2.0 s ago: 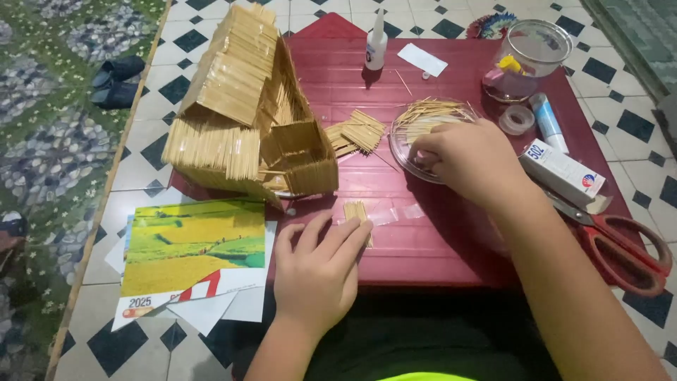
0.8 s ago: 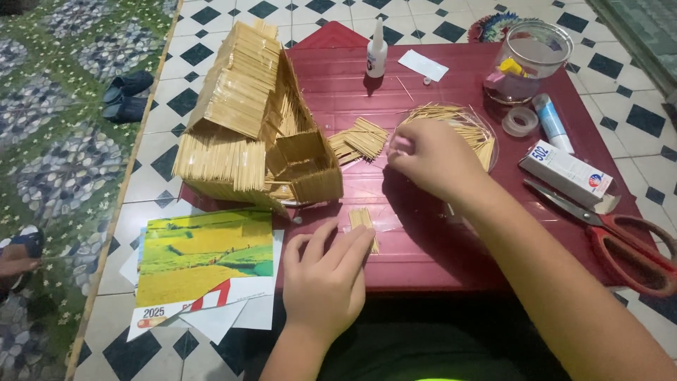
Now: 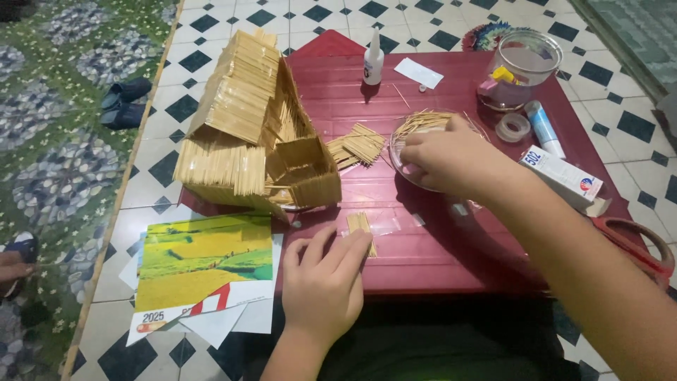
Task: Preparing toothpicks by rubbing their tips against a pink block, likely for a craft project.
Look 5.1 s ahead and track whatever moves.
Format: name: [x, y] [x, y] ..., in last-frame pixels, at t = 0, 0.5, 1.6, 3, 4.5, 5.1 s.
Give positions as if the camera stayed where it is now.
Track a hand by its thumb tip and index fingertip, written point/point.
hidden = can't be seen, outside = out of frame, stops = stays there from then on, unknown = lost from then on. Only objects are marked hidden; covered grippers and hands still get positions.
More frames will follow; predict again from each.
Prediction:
pink sanding block: [460, 143] [486, 163] [403, 325] [429, 312] [459, 299] [462, 363]
wooden toothpick: hidden hidden hidden [405, 321] [414, 321] [416, 347]
left hand: [355, 264]/[368, 236] [358, 264]/[379, 237] [402, 331]/[410, 353] [401, 338]/[406, 357] [409, 343]/[418, 350] [423, 350]/[421, 353]
right hand: [410, 170]/[420, 173] [437, 185]/[432, 176] [416, 341]/[413, 319] [442, 329]/[438, 299] [466, 318]/[456, 292] [436, 352]/[439, 359]

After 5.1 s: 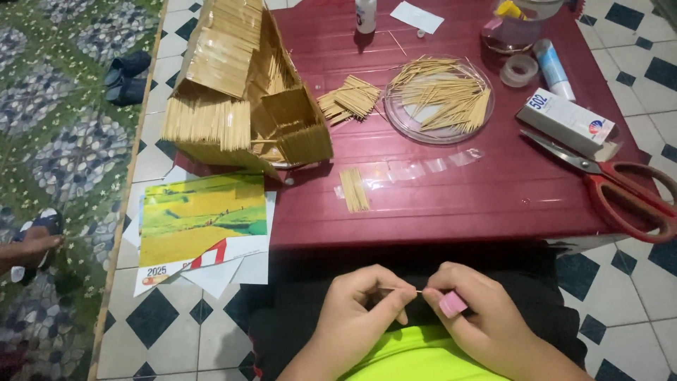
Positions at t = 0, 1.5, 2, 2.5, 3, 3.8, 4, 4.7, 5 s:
pink sanding block: [453, 304] [416, 256] [413, 257] [408, 246] [398, 256] [423, 220] [431, 208] stops
wooden toothpick: [407, 290] [407, 275] [399, 268] [391, 263] [387, 258] [381, 251] [380, 252] [381, 255] [385, 264]
left hand: [414, 292]/[413, 296] [406, 292]/[415, 307] [398, 285]/[404, 300] [388, 281]/[393, 299] [384, 270]/[388, 289] [383, 265]/[395, 272] [385, 266]/[393, 269] [385, 268]/[396, 272] [361, 258]/[392, 268]
right hand: [427, 294]/[430, 301] [432, 273]/[421, 242] [432, 270]/[419, 236] [434, 264]/[413, 231] [417, 267]/[395, 241] [416, 248]/[410, 212] [389, 287]/[380, 239] [385, 298]/[379, 238] [391, 296]/[382, 233]

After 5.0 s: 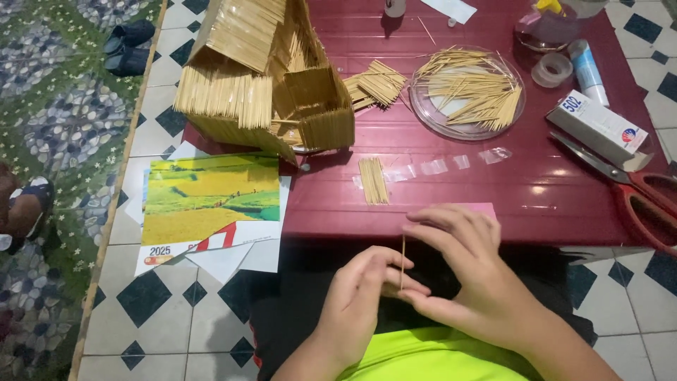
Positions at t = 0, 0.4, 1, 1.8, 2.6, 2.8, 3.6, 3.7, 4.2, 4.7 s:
wooden toothpick: [403, 262] [396, 179] [384, 181] [383, 179] [381, 178] [382, 179] hidden hidden hidden hidden
left hand: [379, 255]/[409, 267] [374, 213]/[372, 212] [376, 198]/[378, 179] [378, 203]/[384, 183] [378, 206]/[385, 184] [378, 205]/[385, 184] [381, 207]/[388, 181] [380, 206]/[387, 182] [383, 209]/[386, 181] [385, 212]/[392, 183]
right hand: [406, 296]/[403, 231] [403, 207]/[385, 155] [390, 205]/[380, 162] [387, 203]/[377, 164] [390, 202]/[378, 160] [390, 201]/[382, 167] [399, 175]/[381, 149] [424, 147]/[411, 123] [463, 106]/[455, 111] [474, 99]/[466, 82]

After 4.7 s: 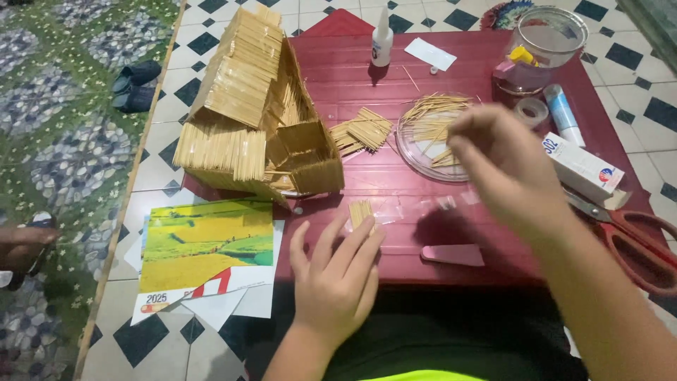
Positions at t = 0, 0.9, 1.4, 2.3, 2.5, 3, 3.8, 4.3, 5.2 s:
pink sanding block: [453, 255] [457, 251] [434, 272] [431, 316] [439, 301] [447, 303] [416, 304] [413, 305] [435, 271]
wooden toothpick: hidden [401, 290] [409, 290] [414, 295] [411, 294] [410, 295] [409, 290] [408, 287] [406, 285]
left hand: [374, 260]/[380, 232] [394, 298]/[419, 313] [401, 309]/[419, 327] [409, 312]/[422, 332] [405, 309]/[416, 330] [407, 308]/[417, 329] [411, 312]/[427, 317] [405, 306]/[420, 318] [401, 304]/[416, 317]
right hand: [453, 153]/[445, 138] [469, 272]/[469, 246] [459, 296]/[447, 262] [451, 326]/[443, 295] [461, 319]/[450, 291] [464, 331]/[464, 284] [433, 324]/[430, 282] [433, 323]/[425, 284] [446, 293]/[442, 260]

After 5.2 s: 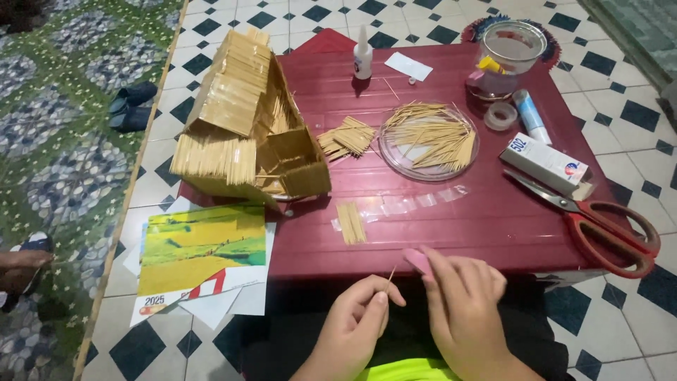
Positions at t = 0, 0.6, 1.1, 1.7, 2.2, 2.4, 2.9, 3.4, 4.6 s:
pink sanding block: [419, 261] [404, 281] [410, 281] [442, 252] hidden hidden hidden [445, 255] [445, 255]
wooden toothpick: [391, 275] hidden hidden [378, 281] [377, 278] [378, 278] [368, 223] [362, 221] [360, 222]
left hand: [387, 293]/[402, 304] [384, 291]/[401, 292] [386, 294]/[401, 297] [376, 289]/[396, 289] [378, 292]/[393, 265] [378, 295]/[396, 267] [357, 280]/[376, 273] [338, 240]/[352, 220] [338, 244]/[357, 225]
right hand: [429, 280]/[423, 249] [418, 300]/[413, 265] [422, 301]/[416, 269] [424, 286]/[422, 243] [380, 316]/[379, 256] [381, 313]/[381, 255] [374, 247]/[363, 198] stops

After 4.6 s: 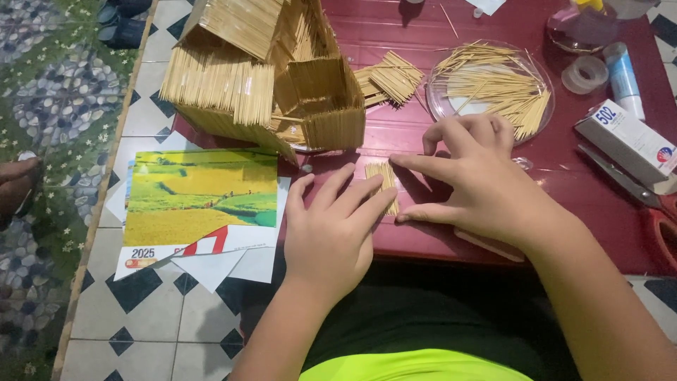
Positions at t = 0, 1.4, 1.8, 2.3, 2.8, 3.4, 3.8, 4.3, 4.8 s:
wooden toothpick: hidden hidden hidden hidden [533, 43] [468, 209] [461, 246] [467, 266] [439, 241]
wooden toothpick: hidden hidden hidden hidden hidden [486, 207] [478, 247] [484, 264] [514, 242]
left hand: [366, 215]/[393, 194] [385, 224]/[397, 193] [380, 225]/[398, 194] [382, 225]/[398, 195] [378, 226]/[399, 189] [474, 232]/[501, 230] [465, 264]/[487, 259] [474, 278]/[493, 284] [440, 255]/[467, 252]
right hand: [402, 222]/[395, 165] [490, 115]/[493, 114] [484, 94]/[470, 79] [473, 108]/[473, 105] [537, 34]/[531, 21] [474, 197]/[455, 185] [493, 218]/[493, 205] [475, 252]/[473, 260] [577, 183]/[582, 171]

